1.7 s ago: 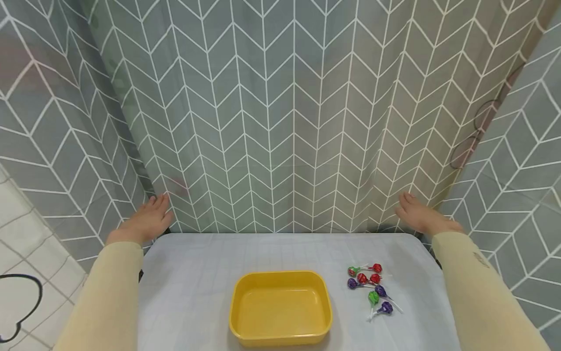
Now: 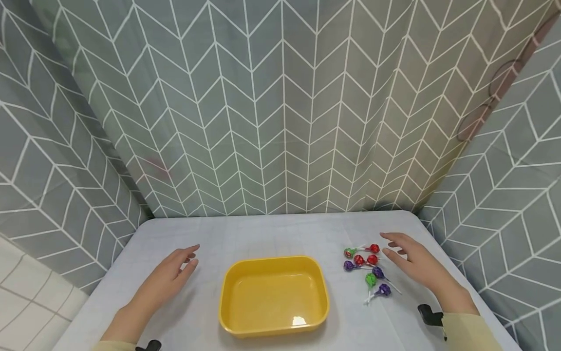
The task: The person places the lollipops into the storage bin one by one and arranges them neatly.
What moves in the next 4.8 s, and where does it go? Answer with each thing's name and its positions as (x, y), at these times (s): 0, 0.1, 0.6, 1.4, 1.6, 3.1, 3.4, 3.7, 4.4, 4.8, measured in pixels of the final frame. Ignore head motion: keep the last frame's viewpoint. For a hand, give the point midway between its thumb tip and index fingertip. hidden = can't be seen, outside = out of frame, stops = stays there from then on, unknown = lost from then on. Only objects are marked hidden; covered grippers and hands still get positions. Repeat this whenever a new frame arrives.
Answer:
purple lollipop: (379, 273) (379, 273) (379, 273) (379, 273) (379, 273) (367, 260) (356, 261) (348, 262) (321, 263) (299, 269)
left hand: (194, 256) (196, 259) (208, 266) (224, 275) stops
right hand: (383, 244) (383, 245) (398, 245) (380, 270) (376, 273) (361, 262) (351, 264) (343, 265) (318, 268) (295, 271)

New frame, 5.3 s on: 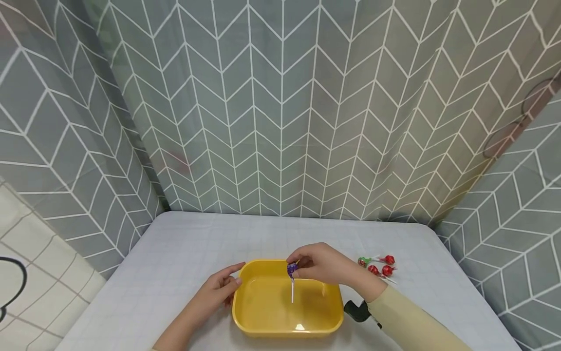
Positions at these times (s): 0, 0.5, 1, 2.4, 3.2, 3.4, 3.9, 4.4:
purple lollipop: (293, 270) (277, 271) (261, 279) (248, 289) stops
right hand: (288, 274) (273, 274) (258, 282) (244, 291) (251, 286) (253, 282) (267, 269) (338, 246)

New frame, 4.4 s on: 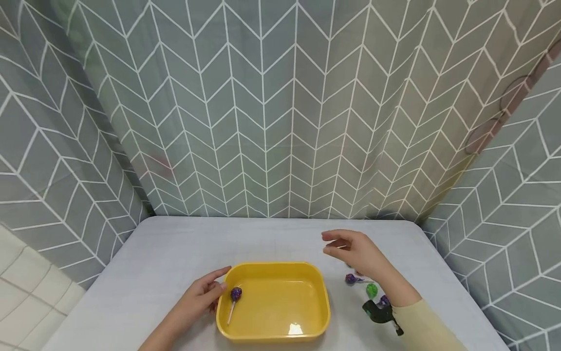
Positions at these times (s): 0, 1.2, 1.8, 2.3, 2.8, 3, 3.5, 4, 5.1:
purple lollipop: (351, 279) (351, 279) (352, 277) (351, 271) (350, 254) (348, 255) (346, 256) (335, 262) (303, 266)
right hand: (322, 246) (349, 274) (348, 284) (348, 277) (345, 259) (344, 260) (342, 261) (332, 265) (300, 271)

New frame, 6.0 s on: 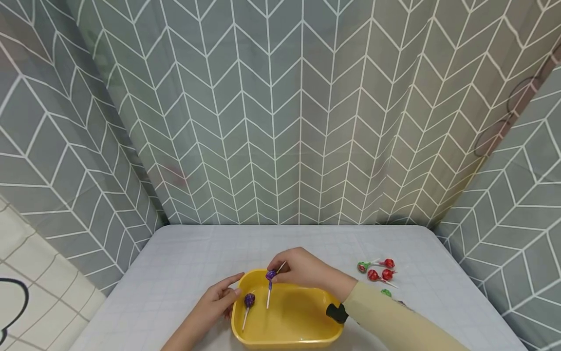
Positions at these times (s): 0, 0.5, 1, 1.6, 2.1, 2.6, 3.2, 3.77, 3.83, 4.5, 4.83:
purple lollipop: (270, 277) (262, 291) (257, 306) stops
right hand: (268, 281) (260, 297) (255, 313) (254, 311) (260, 292) (284, 272) (331, 262) (378, 281) (384, 285) (397, 304) (397, 307)

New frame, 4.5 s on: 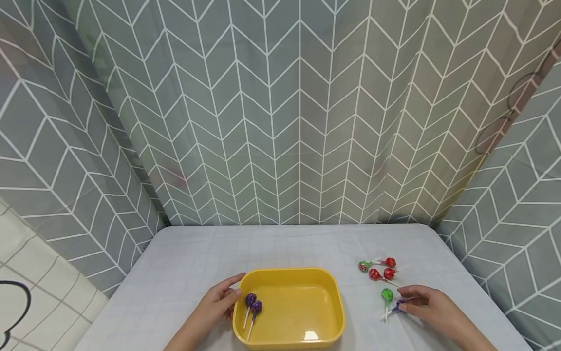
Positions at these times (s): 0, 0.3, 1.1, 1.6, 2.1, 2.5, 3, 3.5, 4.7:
purple lollipop: (401, 305) (402, 305) (408, 296) (397, 284) (376, 272) (358, 265) (338, 261) (317, 264) (274, 277)
right hand: (399, 303) (399, 307) (407, 300) (395, 288) (373, 275) (357, 268) (337, 263) (317, 267) (272, 281)

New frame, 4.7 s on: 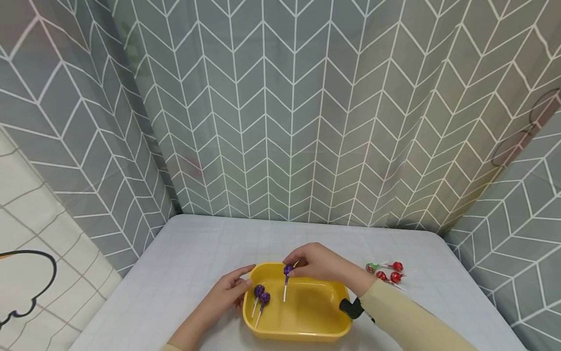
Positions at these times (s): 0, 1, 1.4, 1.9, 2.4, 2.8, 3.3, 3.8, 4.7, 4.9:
purple lollipop: (288, 270) (274, 288) stops
right hand: (285, 274) (272, 293) (271, 294) (270, 294) (270, 294) (271, 293) (276, 284) (293, 267) (356, 256) (366, 260)

